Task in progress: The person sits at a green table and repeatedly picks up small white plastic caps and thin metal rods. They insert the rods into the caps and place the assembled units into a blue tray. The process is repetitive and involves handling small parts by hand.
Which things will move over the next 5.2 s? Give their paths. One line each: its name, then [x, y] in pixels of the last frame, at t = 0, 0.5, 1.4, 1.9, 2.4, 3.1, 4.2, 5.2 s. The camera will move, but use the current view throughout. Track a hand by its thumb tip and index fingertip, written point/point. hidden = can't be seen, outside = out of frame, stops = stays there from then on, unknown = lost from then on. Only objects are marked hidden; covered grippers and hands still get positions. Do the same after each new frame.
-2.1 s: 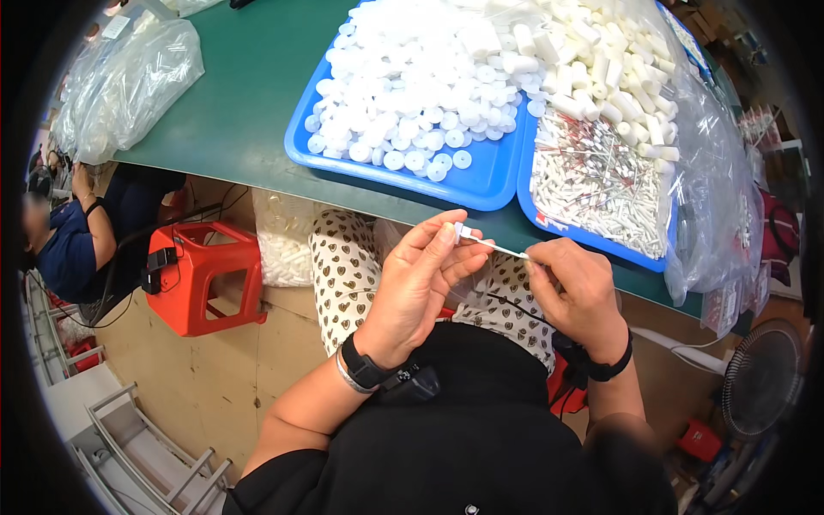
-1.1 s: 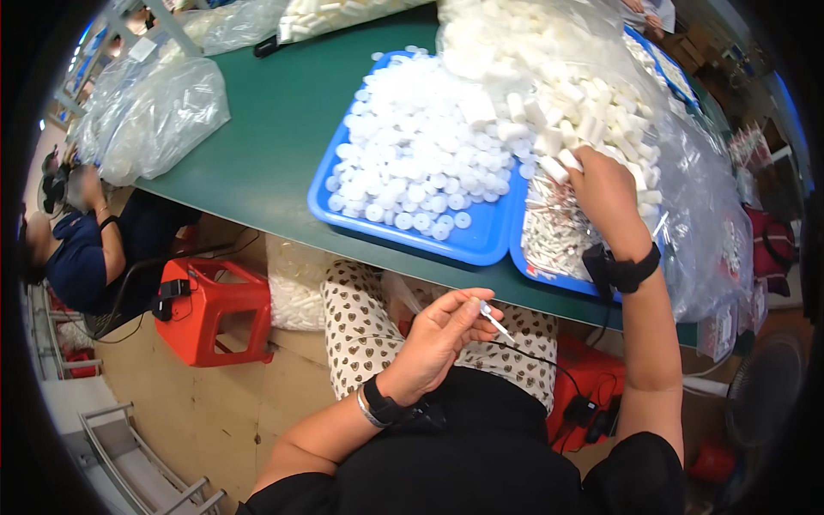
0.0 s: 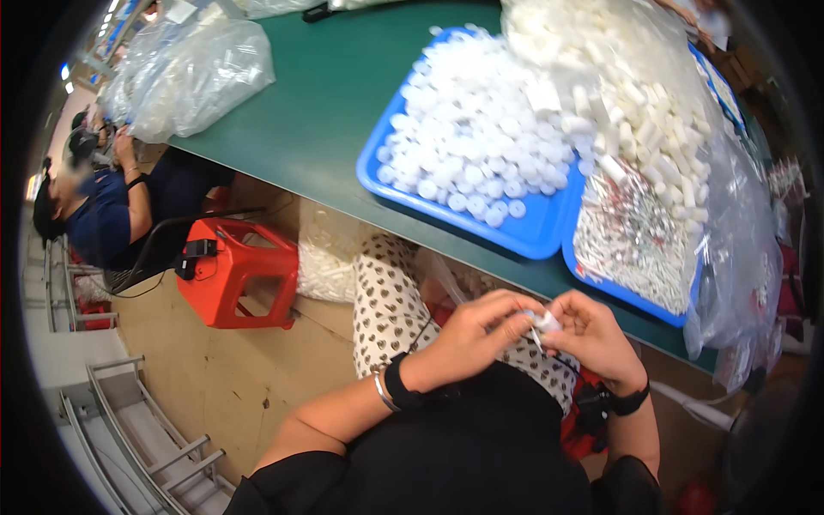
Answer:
round white plastic cap: [528, 317] [518, 310] [509, 327] [498, 314] [487, 300] [505, 313] [492, 310] [493, 313]
thin metal rod with wires: [536, 337] [541, 322] [538, 355] [526, 324] [532, 310] hidden hidden hidden
white foam cylinder: [547, 322] [532, 319] [526, 343] [513, 315] [515, 305] [522, 316] [498, 315] [501, 323]
clear plastic tube housing: hidden hidden [701, 243] [702, 248] [538, 316] [532, 320] hidden [507, 332]
left hand: [527, 320]/[536, 310] [514, 312]/[525, 297] [525, 329]/[533, 332] [508, 291]/[519, 311] [505, 293]/[517, 295] [513, 299]/[542, 281] [480, 292]/[515, 291] [488, 291]/[518, 297]
right hand: [543, 335]/[548, 320] [531, 324]/[541, 320] [695, 244]/[706, 242] [685, 271]/[691, 258] [539, 334]/[547, 314] [517, 324]/[521, 306] [496, 325]/[502, 300] [508, 313]/[493, 327]

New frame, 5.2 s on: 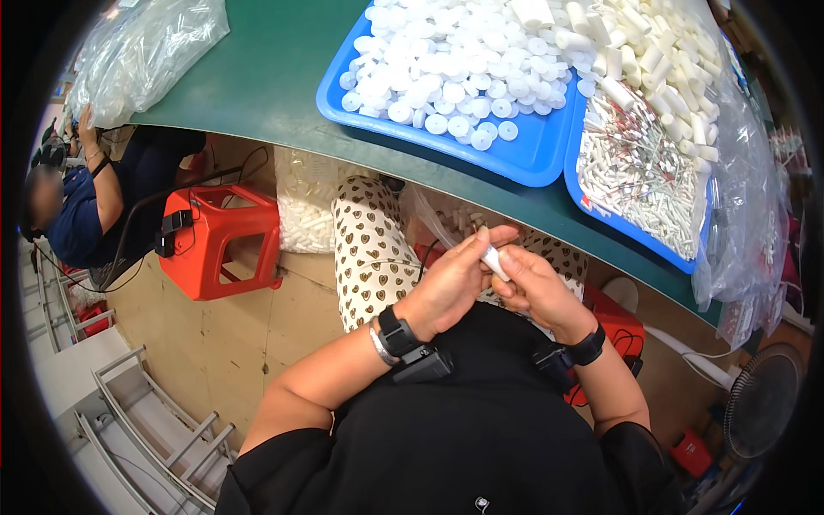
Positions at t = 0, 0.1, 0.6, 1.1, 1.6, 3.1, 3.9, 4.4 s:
round white plastic cap: hidden hidden hidden hidden hidden [509, 224] [522, 239] [522, 239]
thin metal rod with wires: hidden hidden hidden hidden hidden [548, 240] [537, 246] [530, 243]
left hand: [480, 227]/[513, 234] [485, 232]/[514, 236] [475, 230]/[508, 233] [468, 240]/[486, 246] [512, 153]/[517, 133] [496, 218]/[515, 207] [511, 234]/[525, 225] [513, 236]/[533, 235]
right hand: [504, 252]/[487, 268] [491, 264]/[488, 261] [488, 266]/[487, 249] [492, 250]/[499, 234] [641, 198]/[636, 181] [564, 253]/[572, 251] [556, 257]/[560, 250] [538, 253]/[537, 254]

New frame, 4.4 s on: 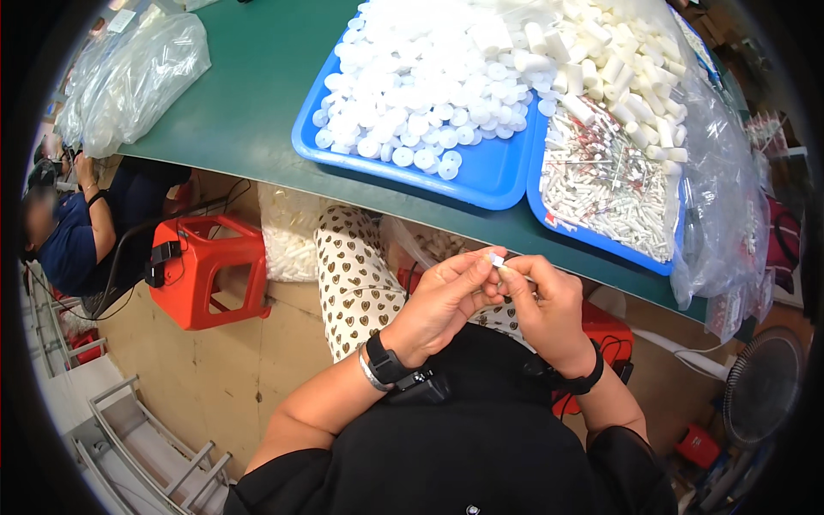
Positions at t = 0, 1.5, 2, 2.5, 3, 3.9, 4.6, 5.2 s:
round white plastic cap: [492, 259] [469, 234] [501, 258] [488, 255] [475, 247] [486, 258] [486, 276] [465, 269]
thin metal rod with wires: [500, 263] [501, 247] [513, 263] [508, 276] [497, 274] [521, 287] [517, 320] [513, 286]
white foam cylinder: [578, 109] [578, 109] [578, 109] [574, 107] [532, 231] [504, 271] [501, 296] [491, 278]
left hand: [482, 258]/[503, 254] [455, 233]/[475, 220] [492, 261]/[505, 234] [475, 250]/[499, 239] [459, 243]/[490, 227] [480, 259]/[496, 247] [495, 285]/[501, 265] [486, 261]/[501, 271]
right hand: [507, 271]/[507, 273] [542, 263]/[547, 254] [526, 257]/[516, 274] [582, 118]/[587, 109] [546, 240]/[542, 213] [512, 293]/[521, 286] [617, 246]/[613, 241] [698, 234]/[700, 215]

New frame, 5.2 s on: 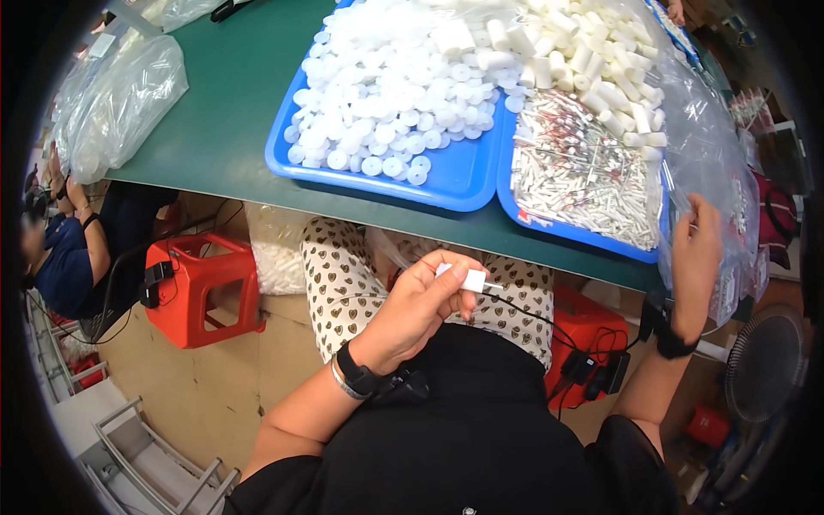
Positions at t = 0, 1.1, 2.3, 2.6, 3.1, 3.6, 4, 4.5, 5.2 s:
round white plastic cap: [443, 272] [463, 291] [450, 280] [443, 273] [442, 274] [441, 274] [441, 279] [441, 277] hidden
white foam cylinder: [470, 279] [485, 291] [459, 285] [455, 279] [453, 285] [447, 280] [449, 284] [446, 286] hidden
clear plastic tube housing: [684, 206] [502, 293] hidden hidden [467, 297] [463, 297] [460, 297] [457, 298] hidden
left hand: [464, 262]/[481, 272] [493, 306]/[501, 256] [434, 259]/[473, 252] [427, 255]/[468, 250] [421, 252]/[459, 247] [427, 259]/[462, 255] [428, 260]/[464, 255] [420, 255]/[463, 253] [413, 263]/[427, 263]
right hand: [686, 220]/[687, 201] [482, 302]/[479, 284] [453, 295]/[458, 273] [452, 290]/[453, 269] [461, 268]/[444, 296] [445, 289]/[448, 277] [445, 294]/[446, 279] [451, 281]/[443, 297] [455, 294]/[457, 277]

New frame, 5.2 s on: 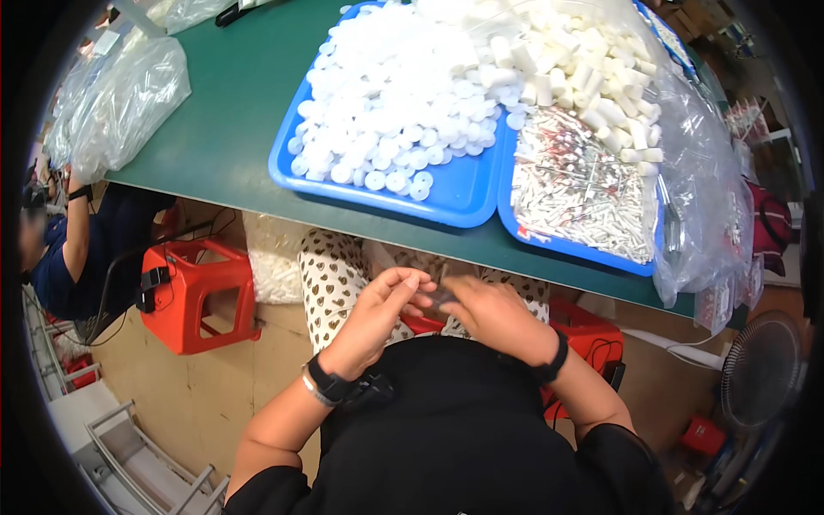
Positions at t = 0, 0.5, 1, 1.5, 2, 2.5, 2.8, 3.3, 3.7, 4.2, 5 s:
round white plastic cap: hidden hidden hidden [463, 252] [456, 269] [459, 269] [458, 267] [472, 273] [471, 269] [463, 265] [440, 249]
thin metal rod with wires: hidden hidden hidden [524, 248] [497, 269] [490, 275] [489, 279] [481, 277] [480, 274] [489, 280] [471, 262]
left hand: [412, 277]/[425, 277] [428, 189]/[423, 176] [429, 186]/[426, 174] [442, 249]/[461, 236] [439, 261]/[459, 255] [446, 266]/[463, 253] [446, 265]/[463, 253] [459, 273]/[479, 268] [461, 270]/[482, 266] [448, 262]/[469, 260] [425, 247]/[445, 237]
right hand: [452, 307]/[455, 290] [561, 205]/[564, 194] [548, 199]/[553, 195] [535, 251]/[541, 242] [516, 275]/[515, 265] [509, 282]/[509, 272] [504, 286]/[510, 281] [490, 285]/[494, 288] [488, 280]/[492, 282] [522, 229]/[524, 222] [543, 235]/[546, 228]

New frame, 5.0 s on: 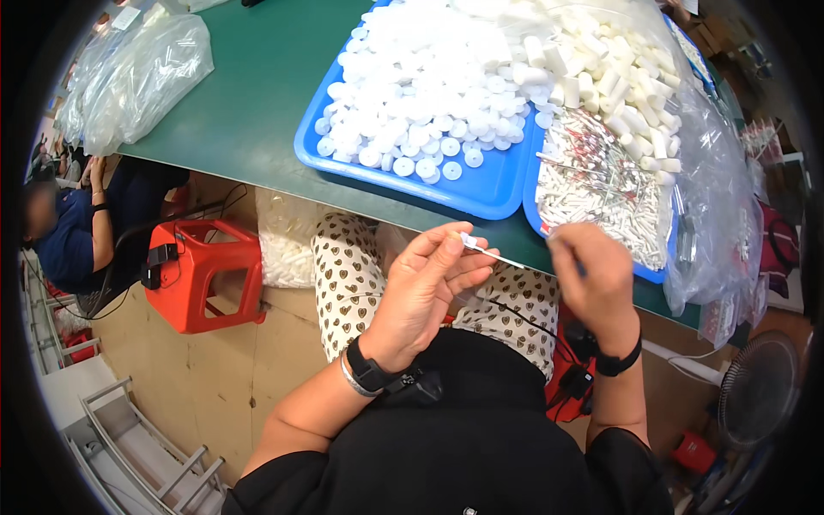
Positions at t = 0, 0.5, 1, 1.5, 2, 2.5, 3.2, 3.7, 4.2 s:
round white plastic cap: [465, 239] [485, 247] [485, 255] [486, 267] [493, 273] [501, 289] [481, 295] [462, 273] [461, 282]
thin metal rod with wires: [494, 255] [505, 258] [506, 273] [500, 294] [503, 307] [523, 325] [514, 330] [509, 297] [509, 282]
white foam cylinder: hidden hidden hidden [655, 144] [521, 280] [508, 308] [498, 312] [489, 287] [489, 281]
clear plastic tube housing: hidden hidden hidden hidden hidden hidden [683, 211] [624, 262] [514, 285]
left hand: [450, 236]/[470, 228] [476, 248]/[489, 232] [470, 247]/[493, 246] [472, 252]/[502, 252] [481, 264]/[507, 260] [495, 280]/[509, 273] [498, 295]/[504, 298] [481, 264]/[495, 275] [486, 279]/[491, 270]
right hand: [566, 234]/[570, 227] [527, 270]/[529, 260] [587, 212]/[577, 200] [647, 155]/[655, 146] [527, 293]/[520, 271] [518, 300]/[513, 293] [682, 218]/[689, 213] [624, 266]/[629, 250] [507, 300]/[515, 276]

